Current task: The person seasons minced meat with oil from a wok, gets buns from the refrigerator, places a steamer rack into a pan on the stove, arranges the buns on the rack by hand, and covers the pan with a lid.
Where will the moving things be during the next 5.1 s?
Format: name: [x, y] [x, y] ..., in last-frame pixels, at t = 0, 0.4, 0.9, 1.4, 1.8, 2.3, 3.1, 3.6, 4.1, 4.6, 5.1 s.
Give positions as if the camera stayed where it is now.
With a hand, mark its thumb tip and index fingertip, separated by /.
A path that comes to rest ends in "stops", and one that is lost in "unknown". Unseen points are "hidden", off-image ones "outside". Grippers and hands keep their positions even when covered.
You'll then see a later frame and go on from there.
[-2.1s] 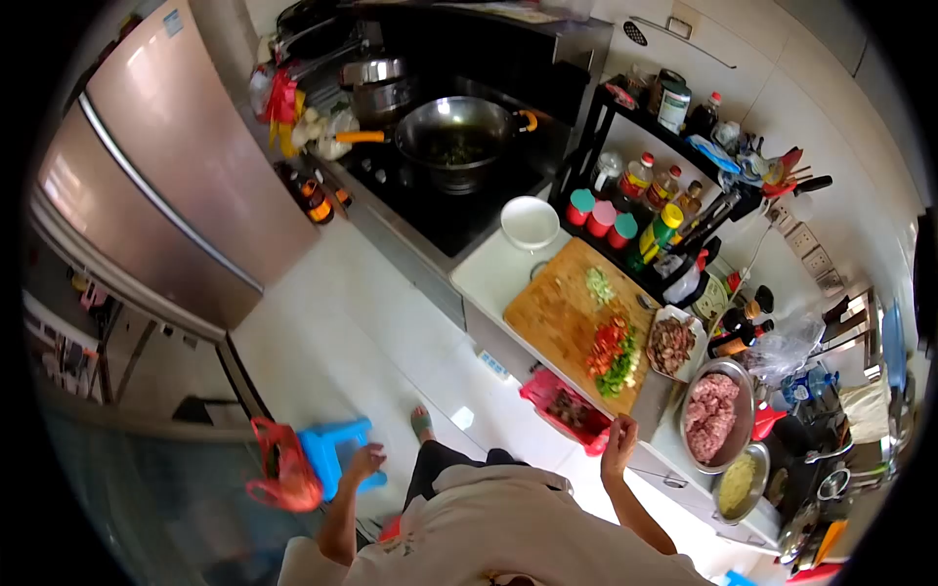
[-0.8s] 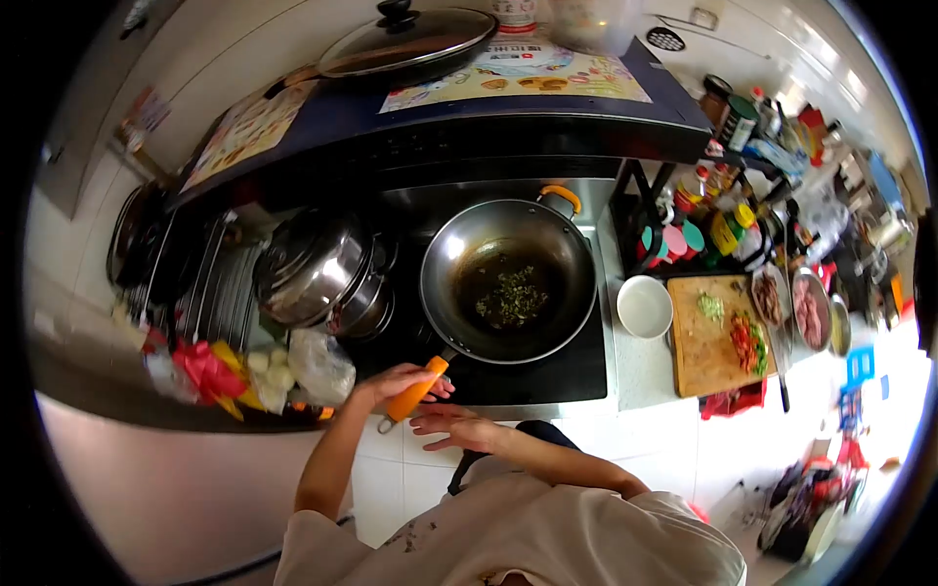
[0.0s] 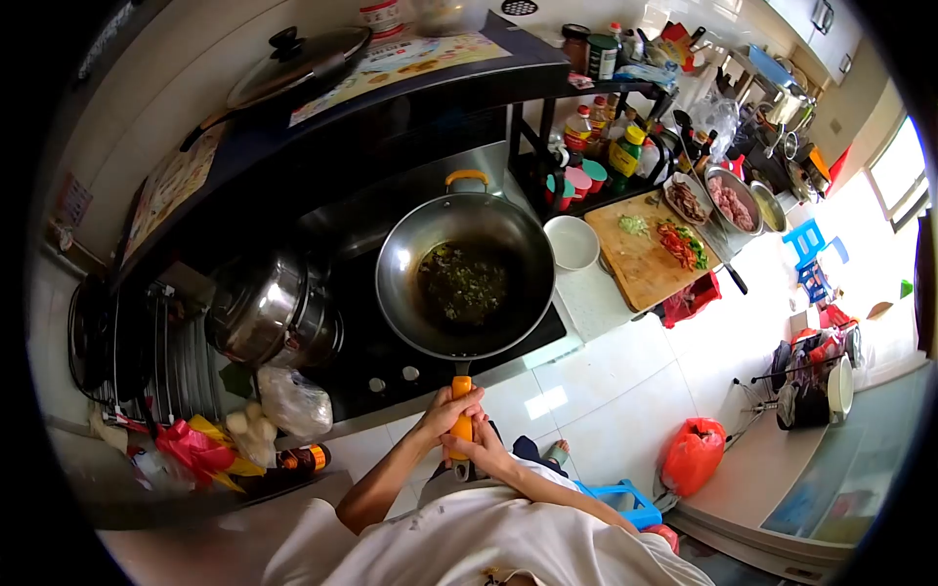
steel wok with orange handles: [465, 275] [589, 299] [701, 301] [746, 236] [762, 211] [770, 198] [764, 183] [777, 184] [776, 179] [782, 174] [789, 172]
left hand: [481, 391]/[474, 403] [635, 427]/[627, 434] [727, 407]/[721, 417] [783, 314]/[778, 318] [803, 282]/[800, 287] [818, 260]/[816, 262] [805, 234]/[804, 235] [804, 231]/[802, 233] [808, 232]/[805, 232] [811, 236]/[808, 234] [817, 234]/[813, 231]
right hand: [445, 439]/[446, 431] [614, 482]/[606, 474] [716, 454]/[706, 451] [778, 341]/[769, 337] [796, 310]/[787, 295] [826, 290]/[818, 283] [825, 253]/[820, 257] [826, 237]/[825, 241] [825, 250]/[824, 250] [830, 247]/[828, 248] [834, 247]/[831, 250]

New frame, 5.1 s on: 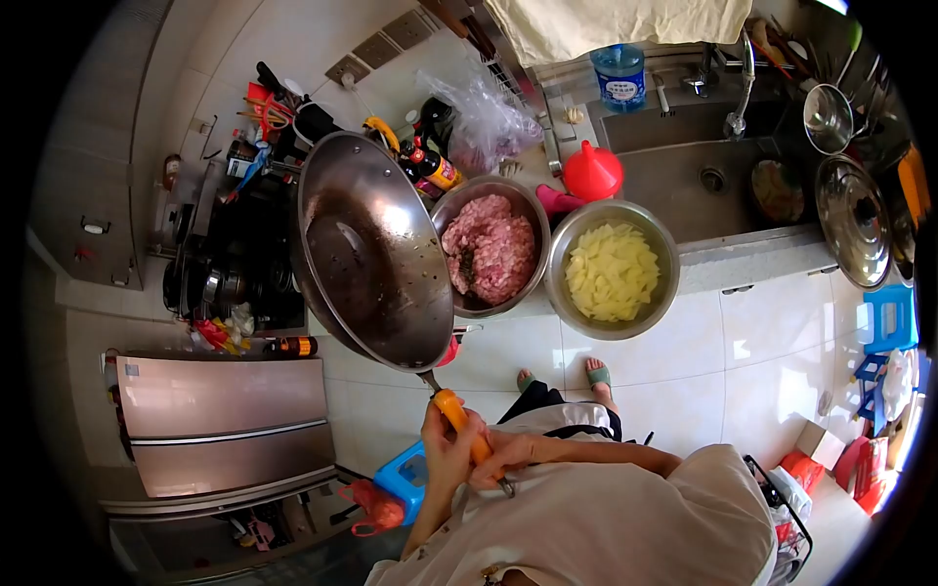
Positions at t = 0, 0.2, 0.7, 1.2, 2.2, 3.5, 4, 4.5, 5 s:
steel wok with orange handles: [375, 252] [375, 254] [351, 276] [335, 281] [386, 259] hidden hidden [390, 264] [387, 257]
left hand: [476, 415]/[461, 402] [472, 421]/[464, 406] [448, 418]/[445, 404] [406, 404]/[407, 391] [474, 376]/[477, 386] unknown
right hand: [475, 480]/[479, 476] [473, 488]/[476, 483] [446, 479]/[445, 466] [408, 462]/[415, 450] [759, 173]/[756, 168] unknown

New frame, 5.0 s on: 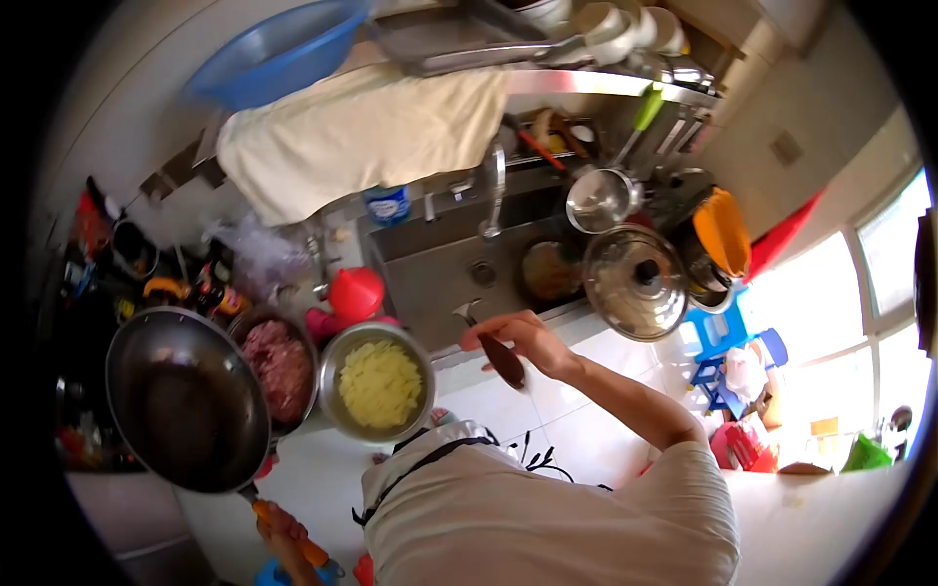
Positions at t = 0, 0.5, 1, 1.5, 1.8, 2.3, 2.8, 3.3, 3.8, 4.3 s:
steel wok with orange handles: [188, 400] [176, 409] [170, 407] stops
metal spatula with dark brown handle: [481, 334] [275, 421] [191, 401] [188, 387] [233, 380] [211, 409] [206, 376] [218, 362] [223, 373] [221, 361]
left hand: [268, 500]/[274, 510] [264, 506]/[268, 512] [253, 512]/[257, 520] [244, 512]/[249, 519] [246, 515]/[251, 521] [251, 518]/[254, 523] [252, 519]/[254, 524] [252, 516]/[254, 521] [253, 510]/[255, 513] [255, 509]/[255, 511]
right hand: [497, 324]/[475, 335] [333, 421]/[300, 406] [207, 406]/[182, 397] [214, 383]/[188, 380] [255, 373]/[231, 373] [222, 392]/[203, 401] [229, 369]/[205, 371] [228, 366]/[211, 359] [226, 373]/[225, 372] [220, 365]/[225, 366]

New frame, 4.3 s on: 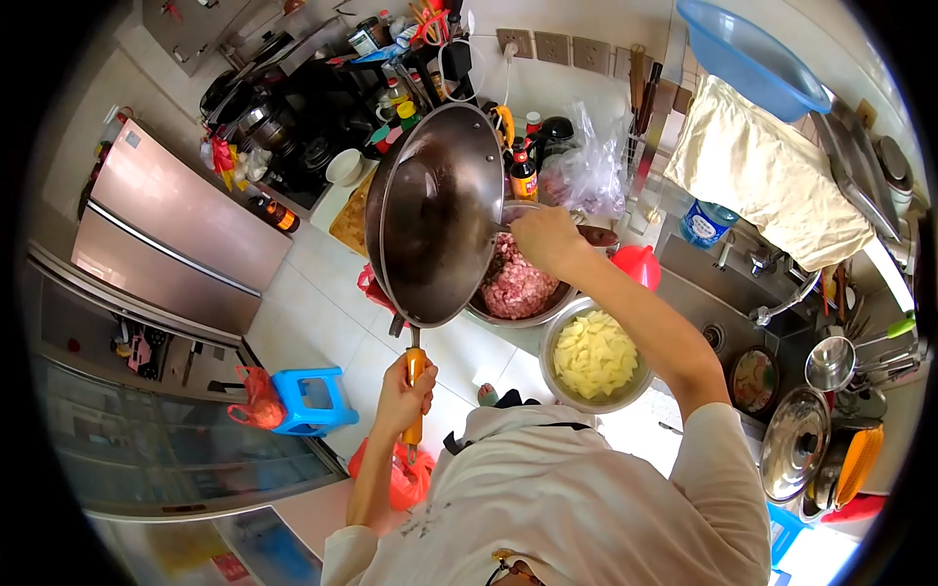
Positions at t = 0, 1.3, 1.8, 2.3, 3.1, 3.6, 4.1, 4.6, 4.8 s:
steel wok with orange handles: [435, 215] [451, 213] [446, 217] [447, 226] [447, 224] [432, 225] [430, 229] [352, 222] [313, 234]
metal spatula with dark brown handle: [525, 230] [531, 204] [517, 212] [488, 218] [529, 224] [555, 250] [576, 255] [553, 286] [553, 304]
left hand: [437, 368]/[431, 369] [437, 369]/[431, 371] [435, 374]/[430, 376] [437, 378]/[431, 380] [439, 374]/[435, 375] [437, 370]/[434, 377] [452, 380]/[442, 375] [397, 356]/[389, 339] [345, 355]/[345, 336]
right hand: [528, 235]/[528, 238] [535, 220]/[513, 216] [525, 227]/[516, 232] [502, 220]/[475, 218] [525, 235]/[523, 230] [583, 267]/[567, 255] [602, 271]/[584, 259] [577, 310]/[565, 291] [553, 332]/[550, 308]

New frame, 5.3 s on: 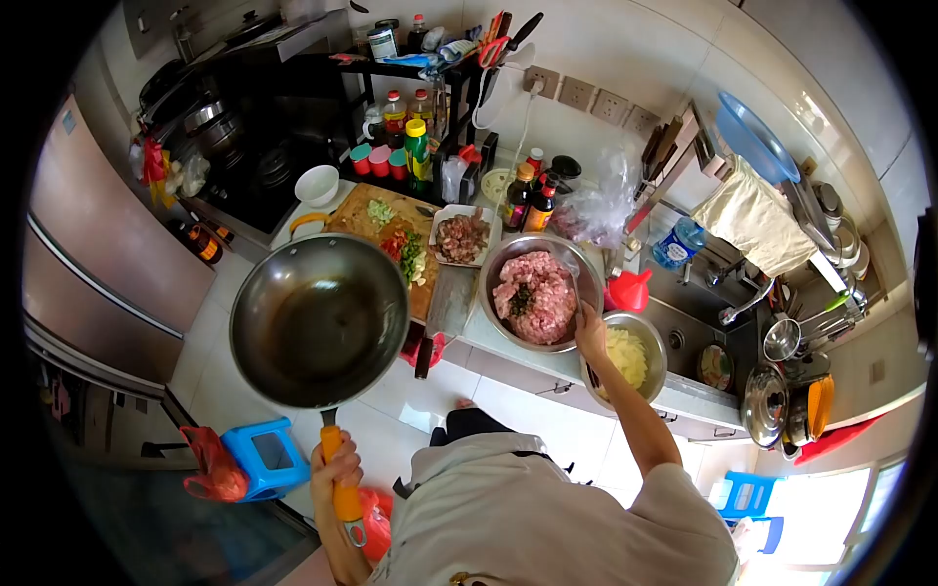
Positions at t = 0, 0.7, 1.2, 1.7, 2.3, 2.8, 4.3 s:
steel wok with orange handles: [319, 321] [208, 295] [211, 213] [237, 160] [255, 142] stops
metal spatula with dark brown handle: [580, 308] [418, 263] [244, 218] [237, 183] [249, 164] stops
round silver stove knob: hidden [221, 193] [221, 193] [221, 193] hidden hidden [194, 171]
left hand: [350, 458]/[342, 435] [210, 369]/[211, 362] [181, 273]/[187, 263] [181, 198]/[190, 194] [192, 168]/[203, 168] [195, 155]/[200, 167] [164, 248]/[170, 251]
right hand: [579, 312]/[582, 300] [411, 278]/[406, 277] [231, 224]/[235, 223] [213, 205]/[223, 185] [234, 170]/[241, 158] [241, 166]/[249, 164] [223, 203]/[229, 199]

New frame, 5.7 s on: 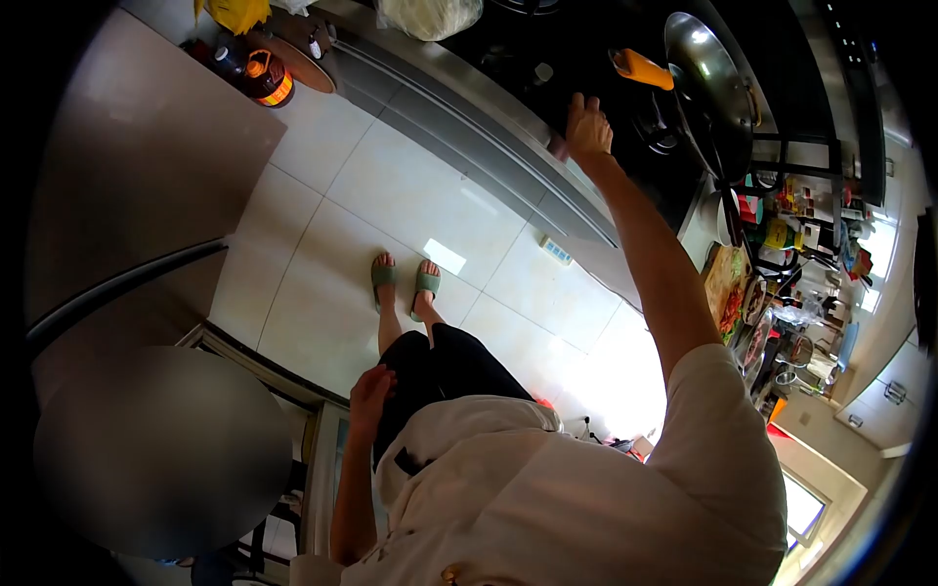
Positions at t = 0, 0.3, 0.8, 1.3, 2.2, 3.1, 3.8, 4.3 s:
left hand: [386, 378]/[386, 366] [387, 380]/[387, 368] [399, 373]/[400, 362] [405, 376]/[404, 365] unknown
right hand: [572, 112]/[577, 106] [573, 111]/[577, 106] [566, 111]/[577, 106] [569, 122]/[583, 93] [559, 355]/[561, 348] [376, 182]/[375, 168] [434, 256]/[439, 247] outside

